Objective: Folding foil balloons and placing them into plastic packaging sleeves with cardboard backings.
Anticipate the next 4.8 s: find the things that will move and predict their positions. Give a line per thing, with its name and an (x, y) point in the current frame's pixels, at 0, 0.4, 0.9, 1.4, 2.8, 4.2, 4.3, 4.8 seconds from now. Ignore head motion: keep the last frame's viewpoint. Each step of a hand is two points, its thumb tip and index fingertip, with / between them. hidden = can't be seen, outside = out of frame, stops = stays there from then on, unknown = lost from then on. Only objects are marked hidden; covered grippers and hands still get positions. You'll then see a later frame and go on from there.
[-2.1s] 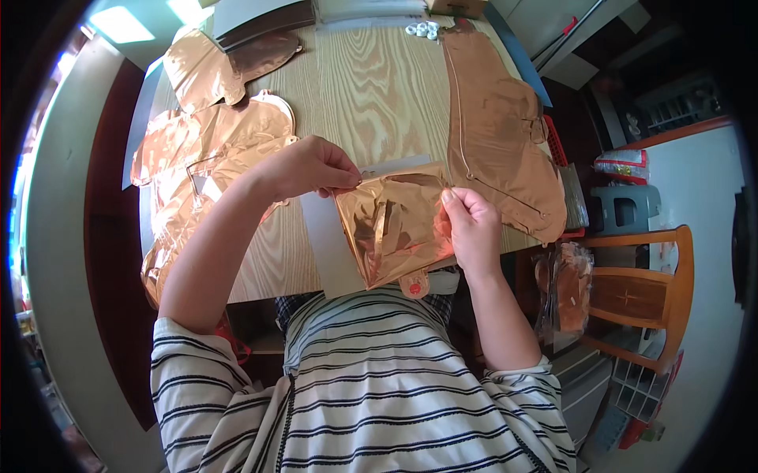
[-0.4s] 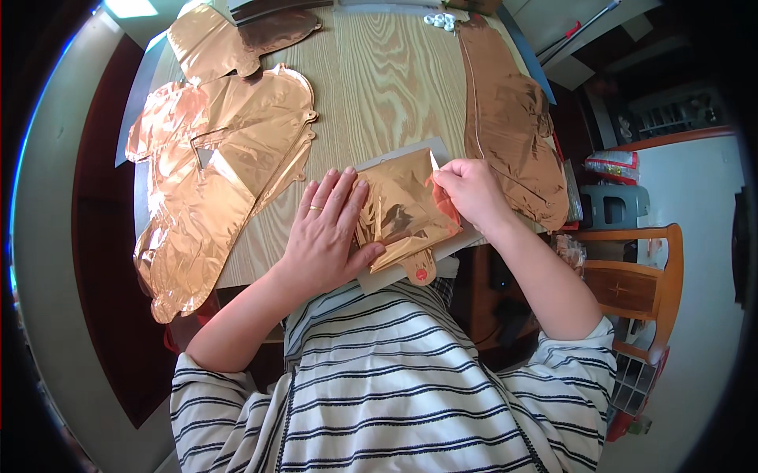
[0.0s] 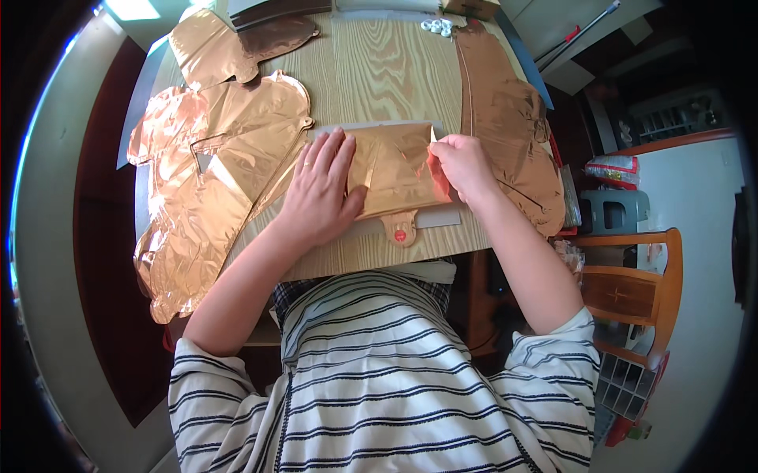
folded rose-gold foil balloon: (386, 170) (393, 166) (392, 164) (394, 163) (385, 162) (402, 164) stops
grey cardboard backing: (386, 176) (392, 162) stops
left hand: (359, 190)/(348, 137) (369, 175)/(355, 127) (368, 177)/(354, 125) (377, 183)/(357, 127) (369, 188)/(356, 124) (385, 185)/(380, 130) unknown
right hand: (435, 149)/(432, 161) (440, 143)/(444, 162) (436, 148)/(445, 155) (440, 150)/(446, 141) (397, 163)/(417, 118) (447, 197)/(453, 203) stops

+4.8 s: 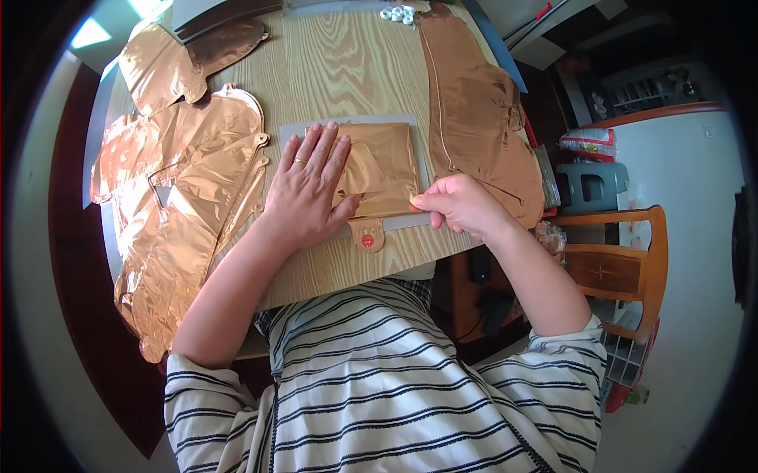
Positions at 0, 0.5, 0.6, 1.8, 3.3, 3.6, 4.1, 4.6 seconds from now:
folded rose-gold foil balloon: (368, 171) (368, 172) (369, 173) (346, 180) (339, 171) (340, 169) (342, 169) (335, 168)
left hand: (352, 195)/(343, 136) (351, 195)/(343, 137) (350, 195)/(342, 137) (315, 163)/(302, 121) (318, 142)/(313, 112) (319, 156)/(308, 127) (327, 175)/(328, 133) (321, 176)/(324, 131)
right hand: (415, 201)/(421, 210) (423, 200)/(431, 203) (436, 178)/(441, 176) (360, 172)/(377, 121) (355, 167)/(381, 120) (353, 168)/(379, 119) unknown

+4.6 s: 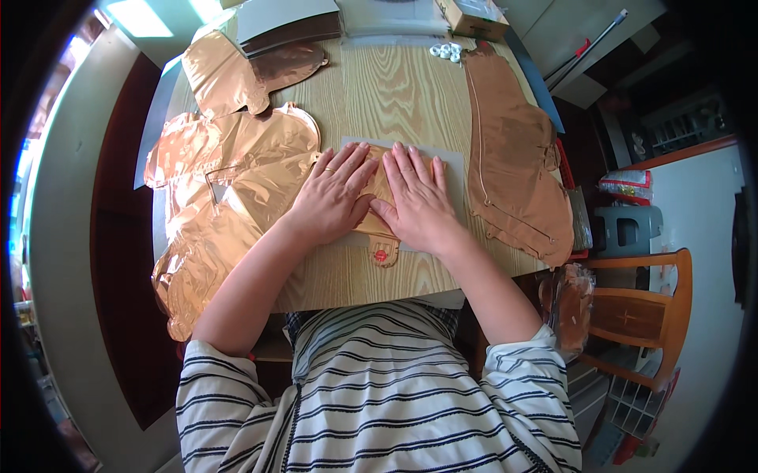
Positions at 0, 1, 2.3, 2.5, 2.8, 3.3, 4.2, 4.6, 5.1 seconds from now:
folded rose-gold foil balloon: (381, 192) (380, 190) (391, 203) (399, 202) (397, 204) (395, 207) (386, 205) (379, 197) (394, 200)
small white ribbon roll: hidden hidden hidden hidden hidden (411, 178) (401, 185) (414, 193) (432, 204)
left hand: (368, 197)/(374, 157) (362, 191)/(363, 149) (377, 228)/(356, 171) (379, 226)/(361, 170) (379, 225)/(365, 170) (364, 213)/(355, 159) (357, 250)/(381, 221) (345, 235)/(373, 204) (352, 242)/(376, 212)
right hand: (373, 200)/(392, 152) (376, 202)/(395, 152) (430, 141)/(433, 114) (450, 68)/(452, 68) (434, 58)/(438, 59) (419, 177)/(425, 173) (406, 181)/(408, 175) (411, 179)/(413, 175) (414, 177)/(420, 174)

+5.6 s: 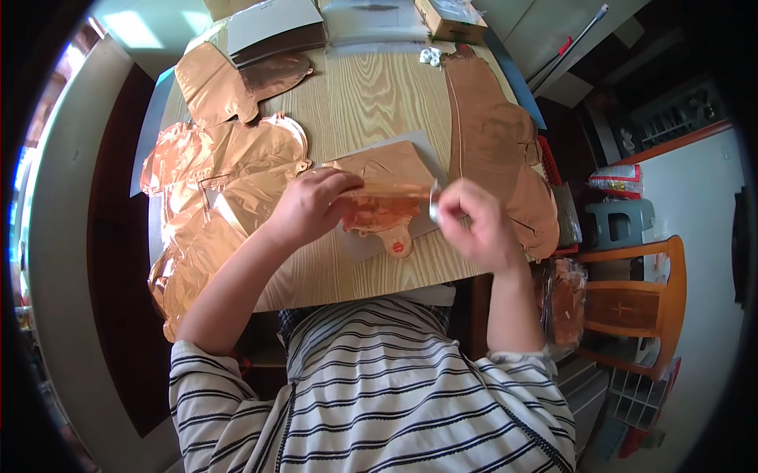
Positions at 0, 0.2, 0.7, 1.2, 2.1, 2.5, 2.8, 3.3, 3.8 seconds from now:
folded rose-gold foil balloon: (381, 195) (389, 191) (396, 201) (395, 200) (397, 208) (402, 208) (402, 202) (389, 181) (393, 247)
grey cardboard backing: (381, 194) (381, 194) (381, 194) (381, 194) (381, 194) (381, 194) (381, 194) (381, 194) (387, 229)
small white ribbon roll: (435, 212) (409, 244) (394, 231) hidden hidden hidden hidden hidden hidden
left hand: (347, 196)/(356, 180) (349, 178)/(355, 165) (354, 185)/(360, 176) (357, 190)/(363, 176) (370, 264)/(375, 207) (401, 221)/(387, 167) (401, 202)/(390, 155) (385, 172)/(364, 130) (386, 235)/(373, 189)
right hand: (437, 212)/(442, 209) (415, 247)/(421, 238) (429, 298)/(418, 261) (416, 215)/(415, 208) (462, 190)/(459, 179) (448, 217)/(459, 225) (440, 225)/(449, 233) (446, 194)/(447, 178) (442, 267)/(444, 242)

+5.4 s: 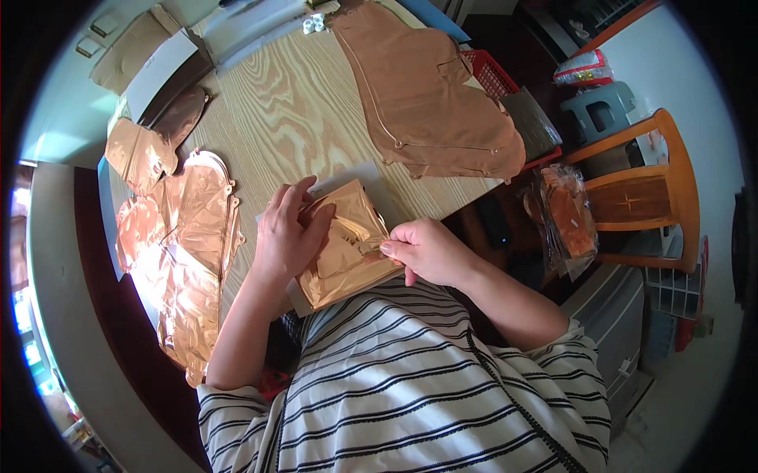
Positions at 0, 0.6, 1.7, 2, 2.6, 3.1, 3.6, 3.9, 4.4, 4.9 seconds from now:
folded rose-gold foil balloon: (346, 242) (341, 243) (337, 228) (343, 223) (344, 217) (341, 218) (326, 227) stops
left hand: (327, 209)/(312, 180) (263, 211)/(260, 197) (302, 260)/(291, 237) (311, 261)/(307, 243) (298, 255)/(316, 245) (297, 245)/(316, 243) (279, 250)/(290, 245) (275, 256)/(287, 249) (277, 255)/(281, 246) (280, 257)/(281, 244)
right hand: (382, 245)/(391, 261) (394, 243)/(401, 257) (385, 221)/(396, 236) (400, 217)/(407, 232) (413, 198)/(409, 212) (402, 188)/(402, 194) (379, 196)/(382, 202) (369, 198)/(375, 207) (367, 206)/(377, 215) (368, 211)/(378, 220)

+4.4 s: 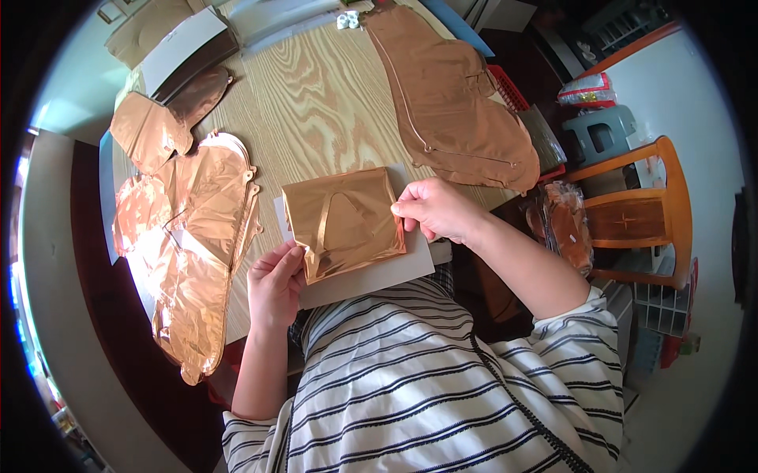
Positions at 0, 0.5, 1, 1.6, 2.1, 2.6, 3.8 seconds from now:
folded rose-gold foil balloon: (345, 223) (344, 223) (339, 222) (339, 221) (341, 221) (345, 223) (370, 234)
grey cardboard backing: (353, 239) (353, 239) (353, 239) (353, 239) (350, 240) (351, 241) (369, 260)
left hand: (296, 248)/(300, 239) (298, 251)/(299, 238) (294, 251)/(296, 239) (296, 249)/(297, 238) (296, 250)/(297, 237) (303, 185)/(290, 165) (313, 261)/(328, 189)
right hand: (392, 206)/(400, 216) (392, 211)/(400, 221) (390, 240)/(403, 250) (396, 237)/(402, 233) (386, 211)/(388, 219) (385, 211)/(390, 217) (411, 221)/(417, 225)

